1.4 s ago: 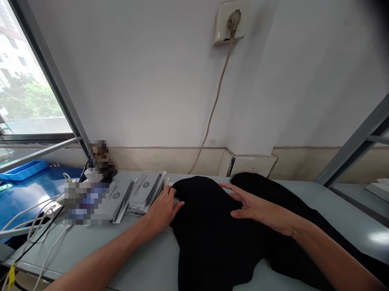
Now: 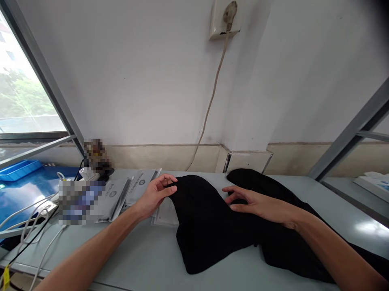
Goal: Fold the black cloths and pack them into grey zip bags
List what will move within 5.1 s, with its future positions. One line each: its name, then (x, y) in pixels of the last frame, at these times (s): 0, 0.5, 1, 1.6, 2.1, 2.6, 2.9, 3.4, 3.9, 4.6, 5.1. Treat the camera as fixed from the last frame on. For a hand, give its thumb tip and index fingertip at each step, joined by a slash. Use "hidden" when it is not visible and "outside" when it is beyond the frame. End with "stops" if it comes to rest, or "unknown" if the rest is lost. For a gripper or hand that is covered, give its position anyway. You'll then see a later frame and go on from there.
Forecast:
black cloth: (205, 223) (204, 230) (205, 228) (205, 230) (205, 230) (218, 225) (219, 227) (292, 224) (286, 225) (289, 229) (300, 231)
left hand: (178, 187)/(176, 183) (181, 210)/(181, 200) (183, 206)/(183, 193) (182, 197)/(183, 187) (179, 194)/(180, 181) (176, 194)/(178, 181) (175, 194)/(178, 180) (175, 198)/(179, 189) (177, 199)/(180, 194) stops
right hand: (230, 204)/(221, 192) (223, 210)/(225, 209) (221, 200)/(220, 205) (217, 205)/(213, 201) (223, 210)/(221, 213) (231, 201)/(220, 191) (225, 204)/(214, 190) (292, 201)/(279, 182) (287, 222)/(281, 205) (324, 222)/(327, 225) (357, 215)/(363, 224)

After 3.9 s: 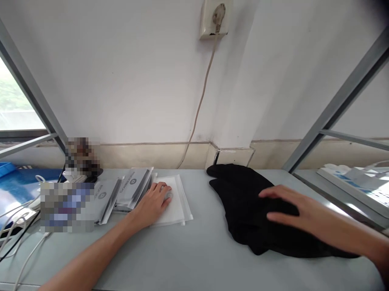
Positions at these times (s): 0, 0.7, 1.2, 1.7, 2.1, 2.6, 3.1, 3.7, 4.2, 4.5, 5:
black cloth: (267, 214) (270, 217) (278, 218) (284, 222) (276, 215) stops
grey ROCKBROS zip bag: (132, 187) (132, 187) (132, 187) (132, 187) (132, 187) (156, 182) (198, 233) (204, 247) (194, 236) (176, 209) (168, 202)
left hand: (170, 197)/(173, 192) (171, 197)/(174, 192) (171, 197)/(174, 191) (173, 199)/(174, 191) (161, 185)/(160, 177) (162, 191)/(163, 195) (179, 193)/(176, 184) (193, 210)/(190, 222) (180, 191)/(174, 204) (160, 174)/(159, 185) (153, 170)/(155, 177)
right hand: (268, 211)/(263, 197) (297, 209)/(298, 211) (321, 201)/(325, 207) (235, 197)/(232, 179) (206, 190)/(199, 185) (184, 194)/(180, 197) (189, 189)/(187, 195) (186, 195)/(197, 209) (188, 193)/(200, 205) (191, 189)/(199, 203) (192, 189)/(199, 203)

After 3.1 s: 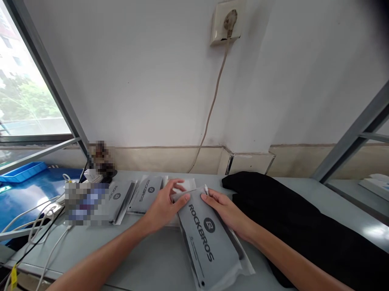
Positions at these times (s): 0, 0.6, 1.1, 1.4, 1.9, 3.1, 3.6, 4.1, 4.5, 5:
grey ROCKBROS zip bag: (210, 238) (216, 253) (206, 241) (186, 212) (179, 204) (200, 203) (172, 188) (181, 202) (181, 210) (181, 223)
black cloth: hidden hidden hidden hidden hidden (199, 203) (228, 186) (214, 195) (202, 209) (192, 200)
left hand: (189, 196)/(187, 188) (204, 215)/(201, 228) (191, 194)/(185, 207) (171, 177)/(170, 187) (164, 173)/(166, 180) (188, 195)/(193, 196) (166, 183)/(162, 174) (175, 199)/(170, 179) (184, 196)/(190, 206) (188, 194)/(190, 182)
right hand: (200, 193)/(198, 199) (197, 199)/(209, 214) (199, 198)/(212, 211) (203, 194)/(211, 208) (203, 194)/(211, 208) (201, 202)/(195, 195) (227, 176)/(227, 176) (214, 188)/(216, 192) (201, 201)/(201, 205) (199, 202)/(199, 198)

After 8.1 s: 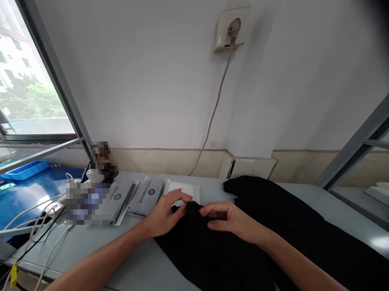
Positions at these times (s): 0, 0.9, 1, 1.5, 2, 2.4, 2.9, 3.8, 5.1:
black cloth: (207, 247) (212, 224) (216, 235) (203, 244) (199, 241) (185, 237) (184, 236) (195, 236) (193, 238)
right hand: (208, 225)/(199, 216) (233, 186)/(230, 177) (232, 184)/(227, 175) (226, 201)/(231, 201) (227, 196)/(216, 195) (205, 202)/(209, 204) (205, 202)/(208, 199) (209, 221)/(204, 181) (205, 210)/(196, 190)

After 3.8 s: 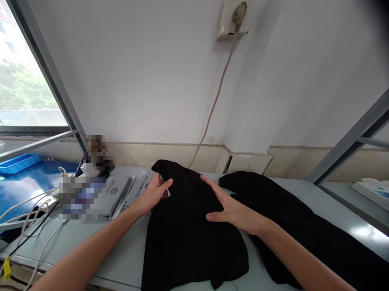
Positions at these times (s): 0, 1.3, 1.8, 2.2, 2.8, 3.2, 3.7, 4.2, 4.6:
black cloth: (191, 230) (186, 234) (227, 229) (312, 237) (292, 235) (288, 225) stops
grey ROCKBROS zip bag: (140, 188) (140, 188) (140, 188) (140, 188) (140, 188) (140, 188) (141, 196) (143, 194) (147, 192)
left hand: (173, 178)/(169, 179) (171, 179)/(166, 166) (180, 193)/(175, 167) (176, 185)/(177, 172) (178, 197)/(185, 194) (176, 198)/(181, 194) (155, 182)/(145, 178) (153, 180)/(148, 171) (153, 176)/(152, 176)
right hand: (206, 215)/(201, 176) (202, 205)/(193, 184) (245, 203)/(221, 157) (309, 195)/(283, 168) (271, 186)/(267, 181) (197, 191)/(196, 190) (193, 193)/(191, 186) (192, 201)/(190, 194) (190, 200)/(187, 198)

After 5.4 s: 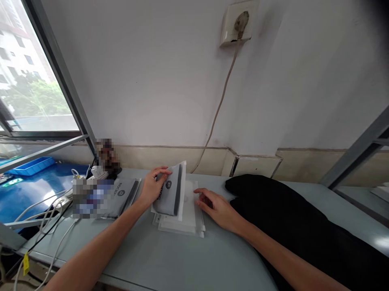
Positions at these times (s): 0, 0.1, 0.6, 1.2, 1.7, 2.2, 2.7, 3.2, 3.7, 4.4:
grey ROCKBROS zip bag: (170, 191) (176, 197) (205, 244) (210, 255) (180, 201) (194, 232) (194, 231) (192, 230) (198, 229) (182, 181)
black cloth: hidden hidden hidden hidden hidden hidden hidden (196, 231) (199, 231) (227, 173)
left hand: (166, 173)/(171, 173) (171, 177)/(178, 178) (191, 194)/(190, 202) (197, 201)/(193, 210) (169, 167)/(165, 174) (185, 183)/(180, 190) (186, 183)/(182, 191) (186, 184)/(184, 190) (181, 176)/(182, 181) (168, 170)/(167, 176)
right hand: (197, 199)/(193, 195) (200, 192)/(197, 192) (198, 195)/(199, 205) (195, 200)/(201, 213) (204, 192)/(212, 204) (201, 200)/(198, 207) (197, 219)/(195, 211) (195, 226)/(199, 225) (194, 218)/(194, 220) (224, 176)/(221, 170)

